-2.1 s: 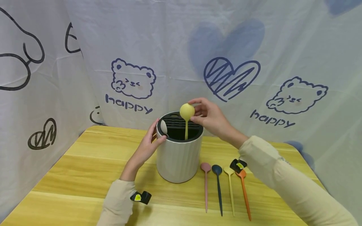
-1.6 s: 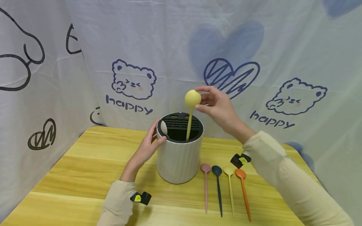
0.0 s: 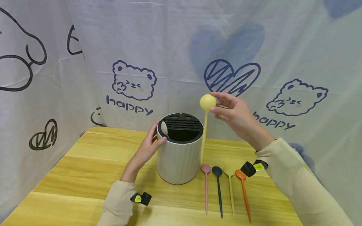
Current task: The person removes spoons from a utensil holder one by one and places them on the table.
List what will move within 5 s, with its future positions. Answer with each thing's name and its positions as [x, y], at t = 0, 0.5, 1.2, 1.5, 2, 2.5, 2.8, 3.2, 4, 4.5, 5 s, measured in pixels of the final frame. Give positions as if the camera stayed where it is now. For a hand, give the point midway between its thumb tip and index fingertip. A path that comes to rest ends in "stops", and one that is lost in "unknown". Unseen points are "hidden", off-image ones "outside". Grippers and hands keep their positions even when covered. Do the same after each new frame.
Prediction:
yellow long-handled spoon: [208, 106] [211, 119] [214, 130] [216, 135] [218, 144] [227, 154] [233, 160] [242, 164] [253, 171] [254, 173] [255, 174]
right hand: [207, 103] [209, 115] [212, 126] [214, 130] [216, 139] [224, 148] [230, 153] [238, 157] [249, 164] [249, 166] [249, 168]

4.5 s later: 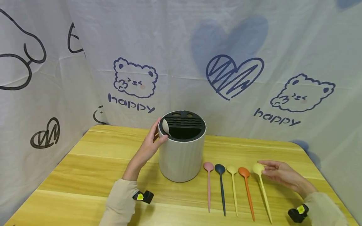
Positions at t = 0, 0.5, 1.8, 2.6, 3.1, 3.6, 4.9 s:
yellow long-handled spoon: [259, 171] [260, 170] [259, 175] [264, 181] stops
right hand: [253, 163] [253, 165] [252, 170] [247, 157] [230, 152] [219, 142] [194, 131]

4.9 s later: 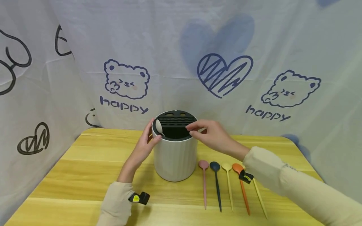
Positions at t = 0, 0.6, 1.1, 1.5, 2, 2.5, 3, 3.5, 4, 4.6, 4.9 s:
white long-handled spoon: [159, 127] [159, 127] [159, 127] [159, 127] [159, 126] [160, 127] [161, 127] [164, 122] [167, 115] [170, 102] [172, 94]
right hand: [187, 130] [177, 127] [168, 123] [160, 124] [159, 125] [161, 126] [162, 123] [164, 119] [168, 113] [171, 100] [173, 92]

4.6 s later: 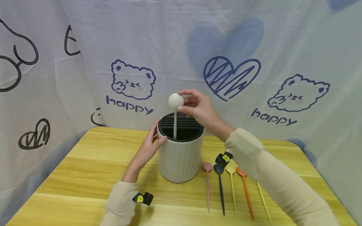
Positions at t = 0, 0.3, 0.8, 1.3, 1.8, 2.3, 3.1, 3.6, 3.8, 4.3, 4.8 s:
white long-handled spoon: [176, 104] [178, 96] [180, 91] [182, 90] [181, 102] [188, 110] [197, 132] [205, 141] [209, 144] [219, 149] [232, 155]
right hand: [177, 102] [180, 94] [182, 90] [184, 88] [184, 100] [189, 107] [198, 129] [204, 135] [207, 139] [217, 144] [228, 150]

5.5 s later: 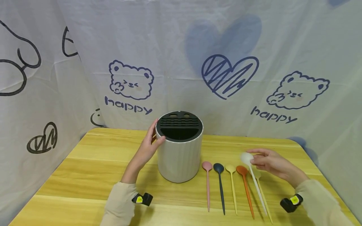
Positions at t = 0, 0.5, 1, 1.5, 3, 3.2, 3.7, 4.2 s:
white long-handled spoon: [248, 160] [256, 163] [262, 166] [264, 169] [266, 172] stops
right hand: [245, 154] [253, 157] [259, 160] [261, 162] [261, 167] [262, 167] [263, 165] [268, 164]

